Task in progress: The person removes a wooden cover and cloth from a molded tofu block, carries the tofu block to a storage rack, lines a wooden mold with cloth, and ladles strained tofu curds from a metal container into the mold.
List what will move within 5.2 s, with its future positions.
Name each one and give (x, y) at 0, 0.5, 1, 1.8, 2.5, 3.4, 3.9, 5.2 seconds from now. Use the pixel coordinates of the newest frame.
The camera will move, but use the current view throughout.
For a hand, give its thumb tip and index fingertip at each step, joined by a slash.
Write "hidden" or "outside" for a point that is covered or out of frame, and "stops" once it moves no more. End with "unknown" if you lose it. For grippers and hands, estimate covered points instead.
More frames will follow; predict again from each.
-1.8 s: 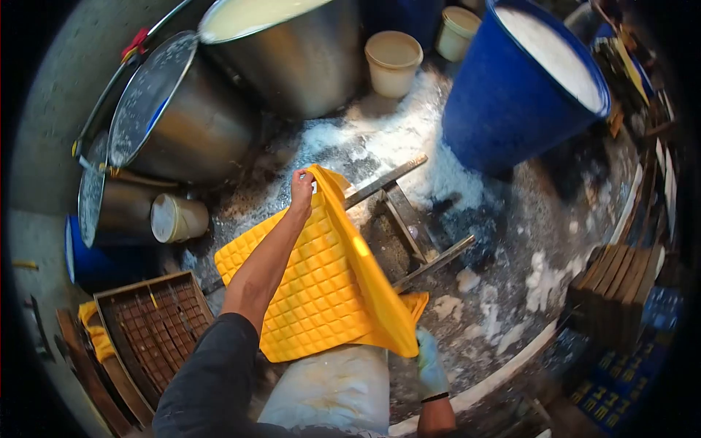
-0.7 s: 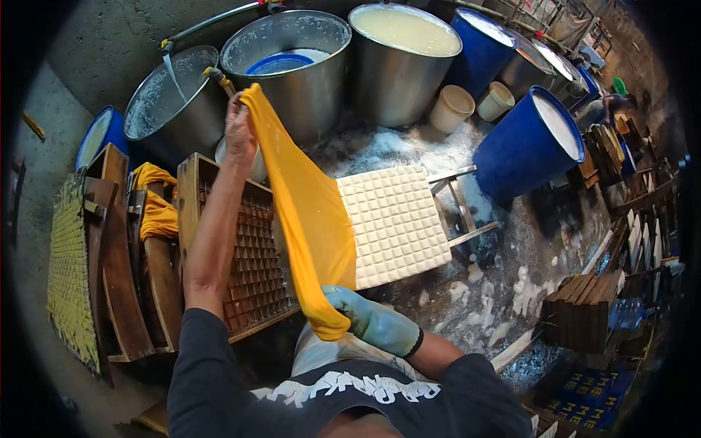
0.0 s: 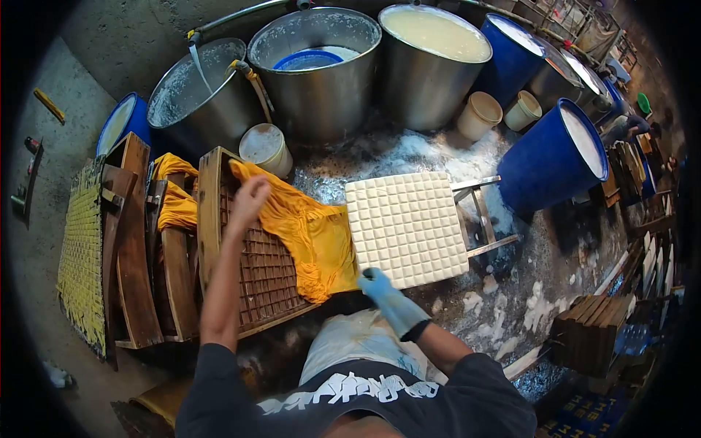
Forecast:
white grid-patterned tofu block: (406, 230) (408, 215) (409, 216) (435, 240) (469, 420) hidden hidden hidden
left hand: (267, 187)/(266, 178) (344, 233)/(344, 241) (351, 233)/(362, 240) (355, 230)/(367, 241) (451, 336)/(467, 328) outside unknown
right hand: (359, 278)/(365, 270) (459, 218)/(461, 219) (458, 204)/(457, 208) (488, 245)/(477, 243) outside unknown

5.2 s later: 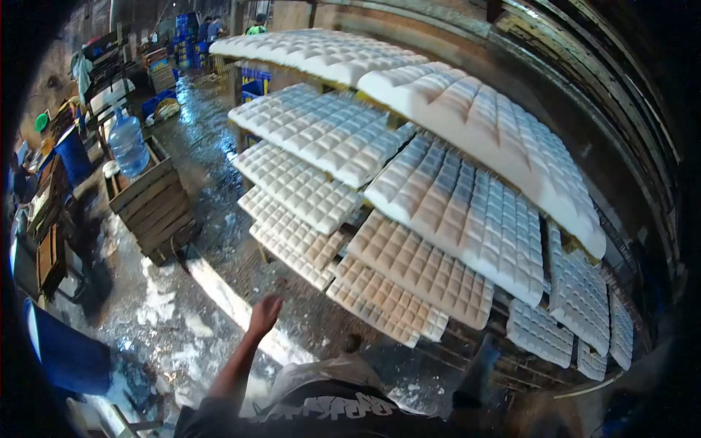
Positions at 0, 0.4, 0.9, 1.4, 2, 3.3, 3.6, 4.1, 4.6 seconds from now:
left hand: (280, 305)/(279, 303) (206, 429)/(214, 432) (135, 384)/(141, 384) outside (112, 432)/(116, 430) unknown
right hand: (485, 349)/(482, 346) (361, 381)/(360, 382) (230, 304)/(234, 306) (113, 339)/(116, 338) (85, 319)/(89, 321) unknown

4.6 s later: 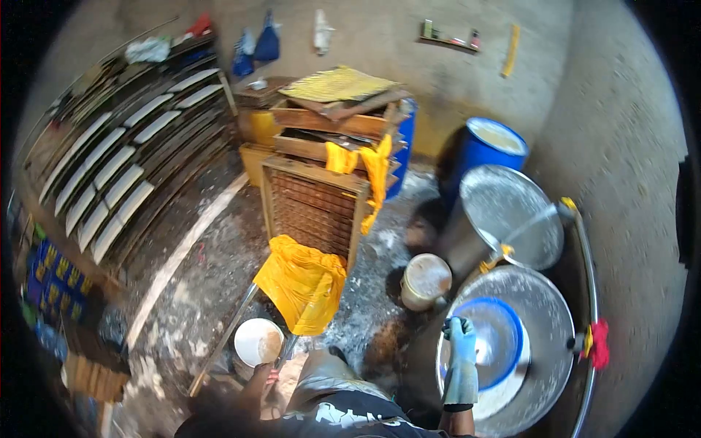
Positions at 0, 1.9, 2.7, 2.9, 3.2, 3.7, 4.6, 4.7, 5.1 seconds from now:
yellow cloth: (301, 283) (280, 271) (193, 403) (188, 428) (210, 418) (277, 365) (271, 315) (275, 301) (324, 223)
wooden mold with grid bottom: (312, 214) (297, 201) (268, 261) (274, 288) (276, 291) (277, 290) (270, 283) stops
left hand: (273, 360)/(276, 366) (287, 263)/(283, 259) (126, 423)/(123, 421) (121, 409)/(117, 412) (166, 385)/(158, 389) (241, 334)/(243, 338) (259, 311)/(253, 304) (270, 311)/(263, 308) (305, 291)/(294, 286)
right hand: (454, 320)/(451, 323) (307, 180)/(304, 159) (279, 227)/(277, 206) (293, 247)/(289, 233) (303, 253)/(302, 242) (311, 253)/(309, 251) (264, 289)/(258, 292) (265, 273)/(254, 272) (333, 149)/(326, 144)

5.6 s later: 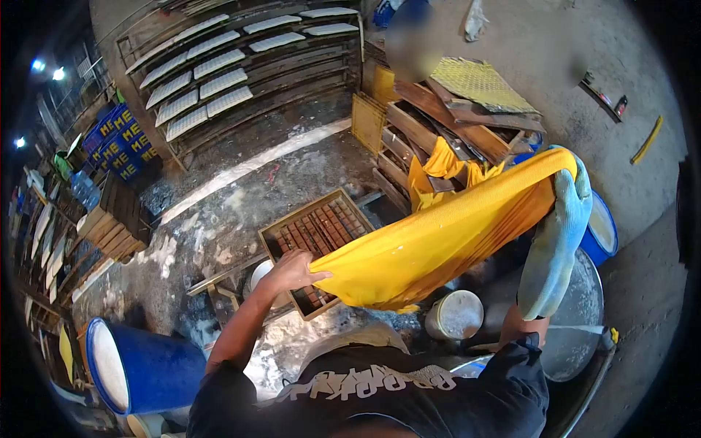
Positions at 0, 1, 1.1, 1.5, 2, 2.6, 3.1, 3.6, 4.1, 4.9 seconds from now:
yellow cloth: (433, 243) (433, 247) (427, 248) (400, 256) (360, 283) (412, 243) (322, 283) (254, 176) (292, 149) (315, 240)
left hand: (326, 279)/(309, 269) (403, 263)/(392, 257) (392, 263)/(375, 262) (339, 232)/(333, 226) (383, 241)/(379, 204) (281, 291)/(283, 287) (164, 283)/(172, 285) (67, 145)/(77, 136) (169, 177)/(172, 182) (279, 256)/(278, 252)
right hand: (561, 170)/(558, 153) (472, 183)/(468, 180) (481, 175)/(478, 172) (488, 194)/(486, 185) (388, 210)/(382, 194) (580, 44)/(561, 34) (590, 120)/(580, 121) outside (397, 64)/(393, 64) (353, 208)/(349, 205)

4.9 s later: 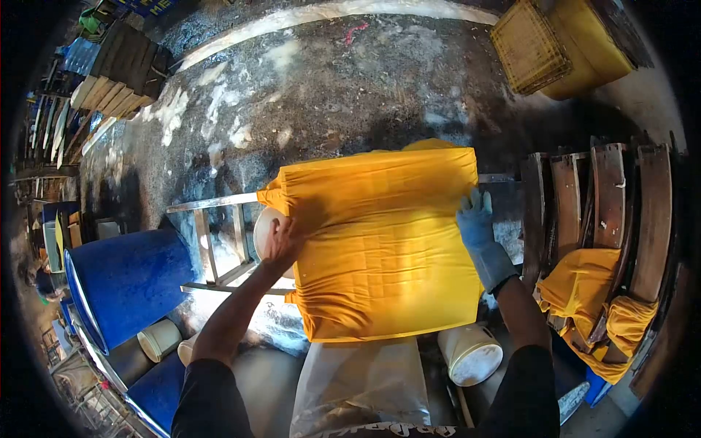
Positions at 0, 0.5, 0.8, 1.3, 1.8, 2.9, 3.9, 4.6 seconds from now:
left hand: (304, 240)/(306, 228) (317, 277)/(317, 263) (347, 289)/(348, 281) (338, 329)/(340, 317) (335, 298)/(333, 283) (313, 215)/(312, 195) (319, 325)/(316, 316) (452, 407)/(447, 401)
right hand: (473, 207)/(468, 195) (458, 263)/(456, 256) (452, 268)/(453, 270) (452, 316)/(453, 314) (430, 323)/(433, 315) (444, 322)/(449, 316) outside outside

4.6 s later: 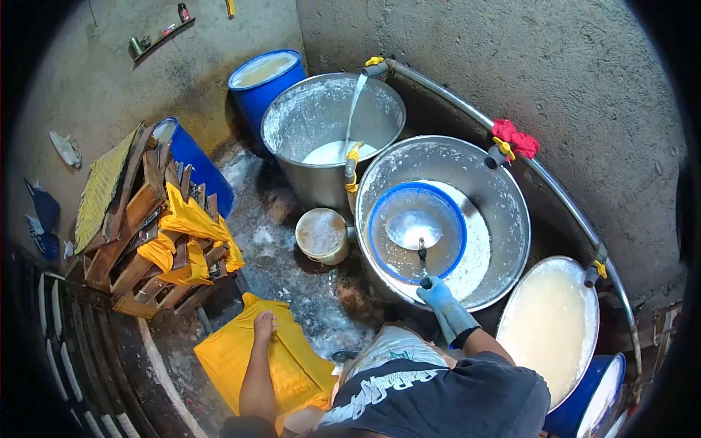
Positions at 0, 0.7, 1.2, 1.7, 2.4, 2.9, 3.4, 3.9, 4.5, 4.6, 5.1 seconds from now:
large metal ladle: (414, 230) (418, 226) (414, 231) (429, 201) (423, 229) (417, 229) (384, 231) (446, 191) (432, 225) (424, 226) (414, 216)
left hand: (271, 312)/(274, 314) (334, 355)/(339, 361) (347, 338)/(351, 344) (332, 329)/(336, 335) (349, 313)/(348, 321) (339, 339)/(342, 342) (309, 374)/(313, 376) (288, 342)/(289, 344) (320, 313)/(321, 317) (320, 305)/(320, 311) (317, 322)/(321, 327)
right hand: (418, 290)/(423, 283) (430, 248)/(432, 249) (422, 247)/(428, 250) (459, 211)/(463, 211) (433, 246)/(433, 248) (434, 256)/(437, 256) (403, 276)/(408, 277) (447, 220)/(451, 218) (442, 242)/(441, 245) (434, 243)/(434, 247) (432, 238)/(434, 240)

